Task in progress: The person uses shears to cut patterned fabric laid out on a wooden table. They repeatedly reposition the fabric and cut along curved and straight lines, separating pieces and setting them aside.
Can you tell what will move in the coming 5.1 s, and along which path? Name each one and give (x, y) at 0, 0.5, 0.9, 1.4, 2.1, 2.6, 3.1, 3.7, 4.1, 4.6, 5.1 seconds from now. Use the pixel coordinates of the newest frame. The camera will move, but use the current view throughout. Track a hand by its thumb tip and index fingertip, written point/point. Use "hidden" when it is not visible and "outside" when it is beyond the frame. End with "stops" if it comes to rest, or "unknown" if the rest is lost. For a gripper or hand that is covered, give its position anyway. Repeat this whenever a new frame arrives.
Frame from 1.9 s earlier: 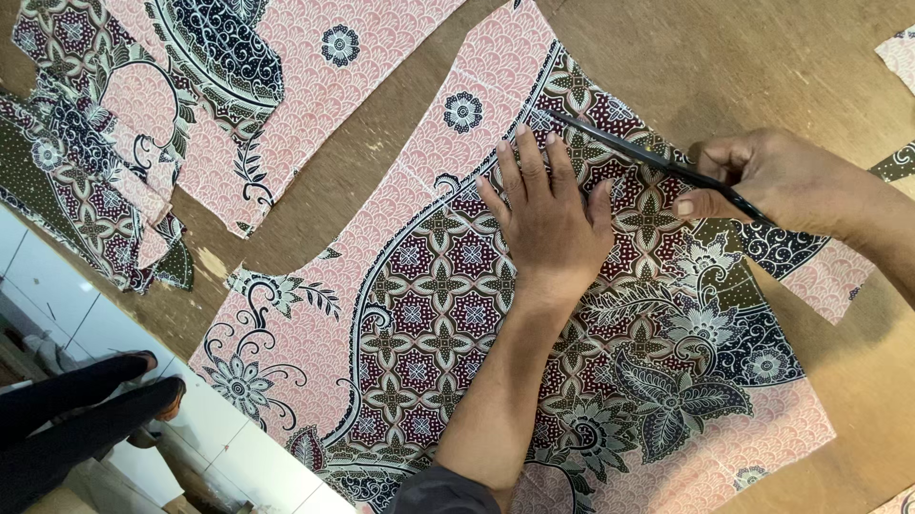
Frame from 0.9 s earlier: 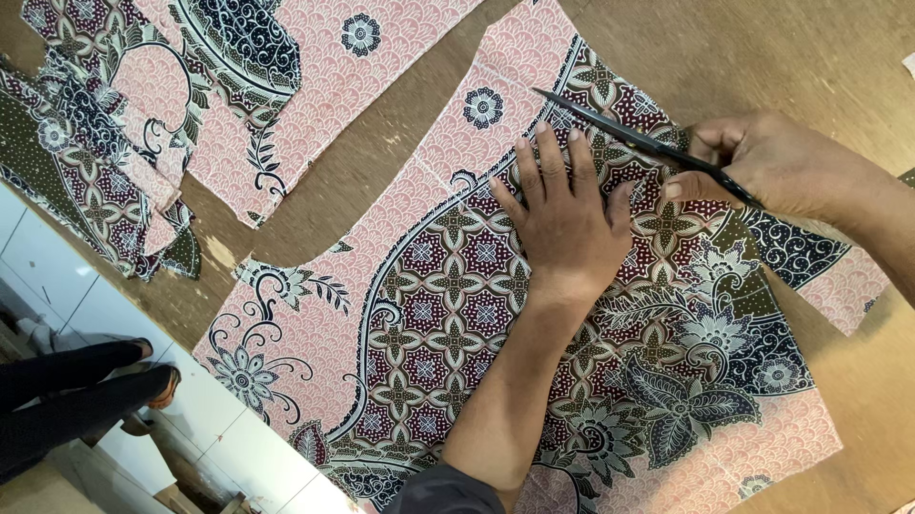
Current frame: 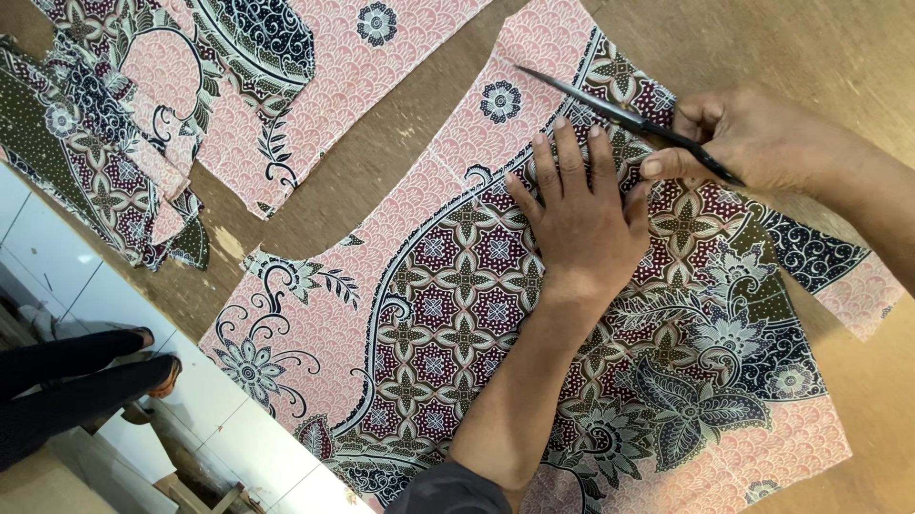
black tailor's shears: (643, 126) (625, 118) (607, 111) (847, 96) outside (854, 272) outside outside stops
large pink batik fabric panel: (520, 308) (520, 308) (520, 308) (520, 308) (520, 308) (520, 308) (520, 308) (523, 330) (528, 349) (531, 357) (495, 381)
pink and maroon wedge scrap: hidden hidden hidden (757, 68) (847, 53) (847, 53) (847, 53) (847, 53) (847, 53) (847, 53) hidden
pink and maroon wedge scrap: hidden hidden hidden (857, 40) outside outside outside outside outside outside hidden
pink and navy wedge scrap: (829, 264) (829, 264) (829, 264) (836, 268) outside stops
left hand: (640, 187)/(594, 130) (640, 186)/(596, 131) (641, 184)/(597, 130) (641, 179)/(598, 131) (639, 183)/(595, 131) (602, 212)/(562, 139) (287, 423)/(254, 404) (302, 358)/(281, 314) (286, 322)/(286, 300) (280, 324)/(280, 317) (156, 368)/(173, 363)
right hand: (646, 174)/(693, 163) (633, 167)/(680, 156) (613, 156)/(657, 156) (821, 136)/(861, 161) outside (773, 266)/(817, 269) outside outside/(885, 500) (616, 480)/(671, 412) (606, 481)/(667, 414) (607, 475)/(671, 410)

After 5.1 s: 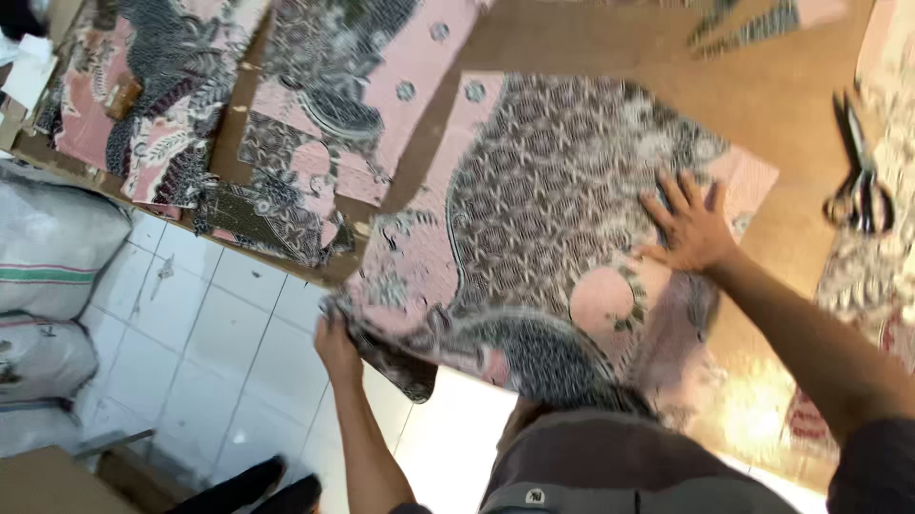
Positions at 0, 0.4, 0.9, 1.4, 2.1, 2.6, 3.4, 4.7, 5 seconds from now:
black tailor's shears: (859, 168) (859, 168) (859, 168) (863, 171) (872, 210) (790, 309) (757, 301) (741, 310) (731, 317)
large pink batik fabric panel: (543, 250) (512, 213) (489, 180) (504, 201) (493, 221) (512, 233) stops
left hand: (339, 316)/(346, 317) (274, 141)/(267, 149) (351, 11)/outside (584, 237)/(586, 213) (642, 295)/(643, 286) (655, 312)/(656, 292) (668, 307)/(670, 279) stops
right hand: (634, 252)/(645, 192) (602, 262)/(645, 218) (578, 291)/(603, 270) (841, 224)/(851, 216) (868, 228)/(868, 239) (811, 339)/(798, 341) (787, 338)/(774, 329) (753, 348)/(755, 348) (734, 357)/(740, 364)

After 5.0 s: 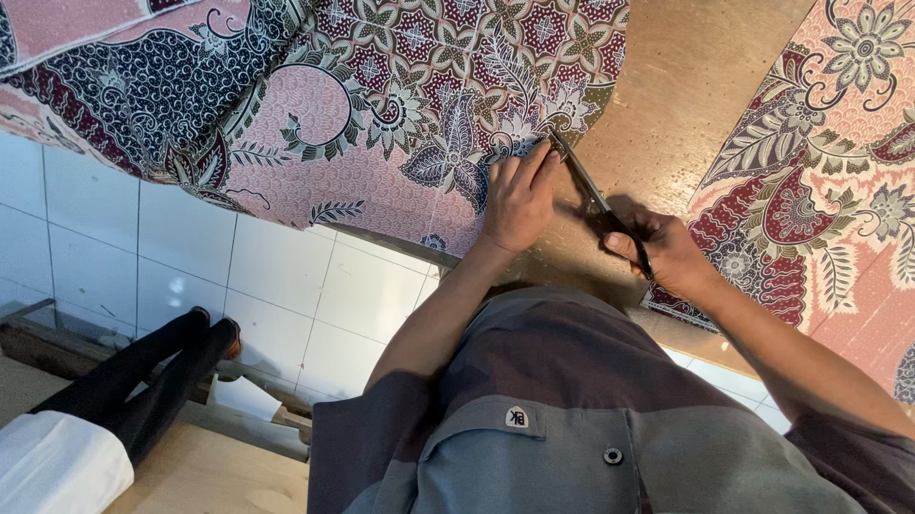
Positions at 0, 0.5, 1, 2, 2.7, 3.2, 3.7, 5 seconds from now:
black tailor's shears: (602, 204) (583, 212) (588, 207) (577, 219) (552, 212) (538, 192) (535, 171) (527, 133)
left hand: (548, 175)/(553, 152) (538, 176)/(548, 153) (543, 178)/(551, 155) (533, 185)/(548, 159) (529, 131)/(539, 95) (533, 118)/(543, 57) (529, 122)/(539, 58) outside
right hand: (606, 242)/(614, 245) (578, 241)/(585, 219) (584, 239)/(592, 243) (571, 247)/(572, 251) (545, 238)/(548, 250) (526, 216)/(530, 237) (513, 195)/(520, 215) (509, 152)/(505, 176)

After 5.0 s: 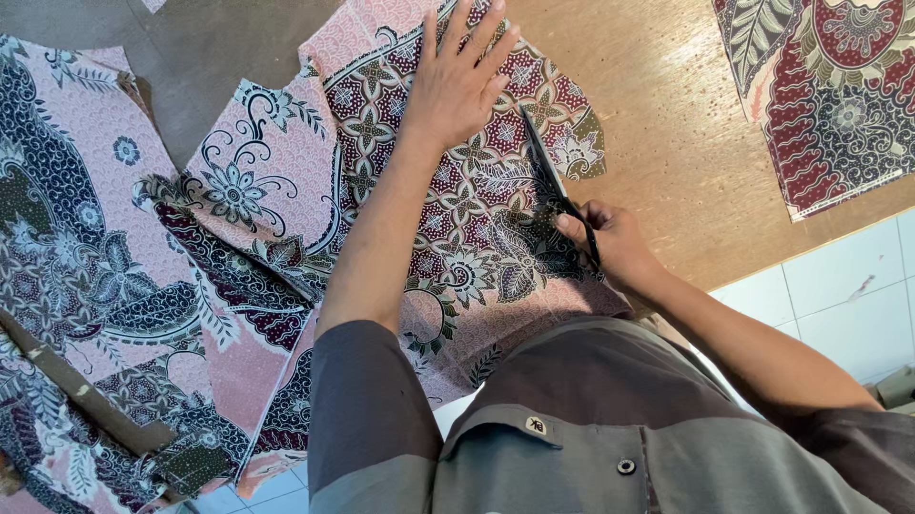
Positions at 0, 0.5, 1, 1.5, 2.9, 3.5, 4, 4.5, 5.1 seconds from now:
black tailor's shears: (559, 193) (550, 185) (538, 190) (539, 175) (504, 151) (557, 144) (673, 220) (654, 262) (688, 261)
large pink batik fabric panel: (393, 236) (398, 235) (366, 221) (387, 236) (377, 253) (378, 249) (383, 247) (377, 247) hidden
leaf-shaped batik scrap: (569, 121) (569, 121) (569, 121) (569, 121) (569, 121) (569, 121) (648, 87) hidden hidden
left hand: (505, 78)/(515, 29) (502, 79)/(503, 26) (488, 87)/(481, 30) (490, 89)/(474, 34) (478, 93)/(454, 50) (480, 88)/(461, 39) (615, 91)/(615, 46) outside unknown
right hand: (561, 219)/(573, 232) (551, 209)/(560, 224) (533, 212)/(550, 228) (540, 200)/(538, 206) (500, 173)/(509, 196) (555, 177)/(567, 193) (670, 242)/(668, 256) (651, 304)/(668, 299) (678, 299)/(690, 307)

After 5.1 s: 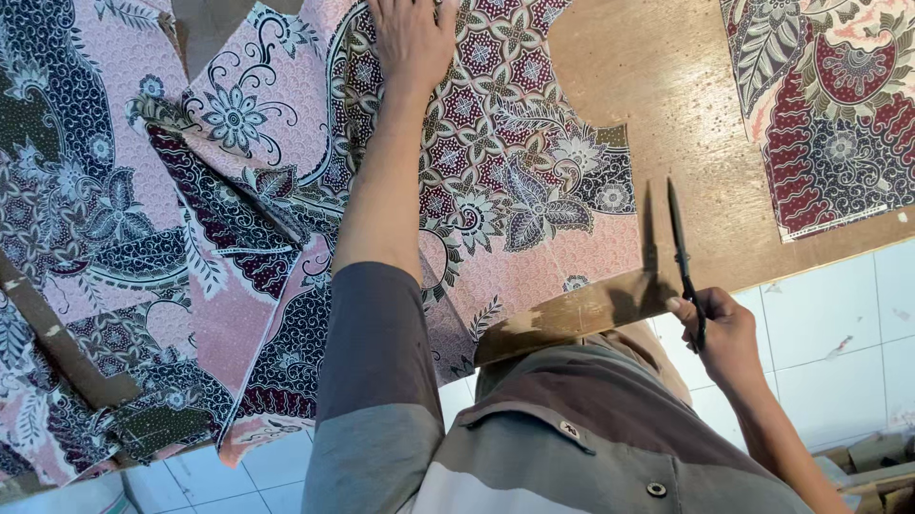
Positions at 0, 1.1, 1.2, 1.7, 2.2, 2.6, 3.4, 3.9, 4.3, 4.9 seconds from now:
black tailor's shears: (683, 268) (674, 355) (663, 359) (601, 345) (597, 345) (590, 326) (582, 307) (576, 299) (566, 275) (554, 255)
right hand: (671, 304)/(681, 314) (688, 385)/(694, 380) (676, 387)/(682, 386) (610, 374)/(618, 381) (603, 374)/(611, 380) (597, 354)/(602, 360) (589, 329)/(598, 338) (585, 318)/(590, 329) (573, 301)/(581, 310) (562, 280)/(571, 294)

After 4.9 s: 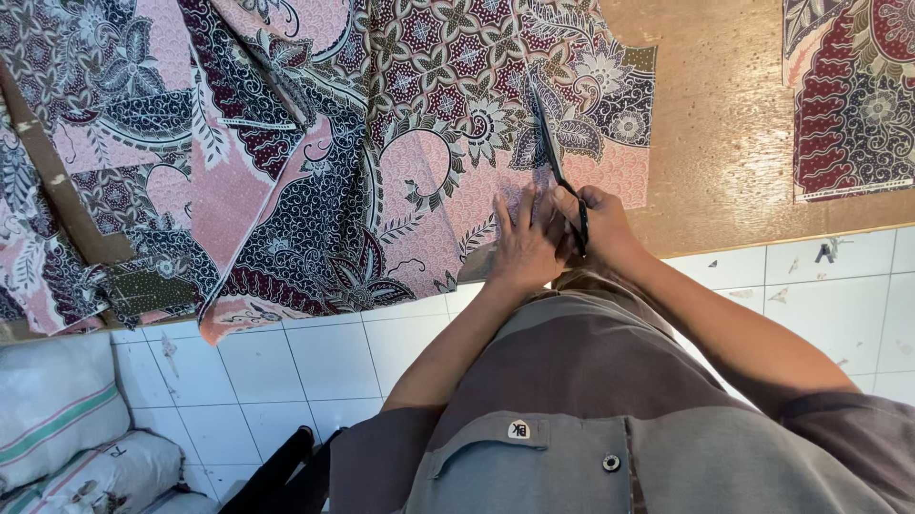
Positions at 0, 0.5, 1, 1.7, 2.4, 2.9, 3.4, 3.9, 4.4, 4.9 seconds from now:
black tailor's shears: (556, 171) (548, 142) (538, 110) (524, 53) (511, 7) outside outside outside outside (631, 13)
right hand: (559, 197)/(565, 217) (548, 161)/(554, 180) (535, 128)/(548, 151) (523, 70)/(535, 97) (504, 11)/(522, 44) outside/(511, 5) outside outside outside (614, 57)/(648, 63)

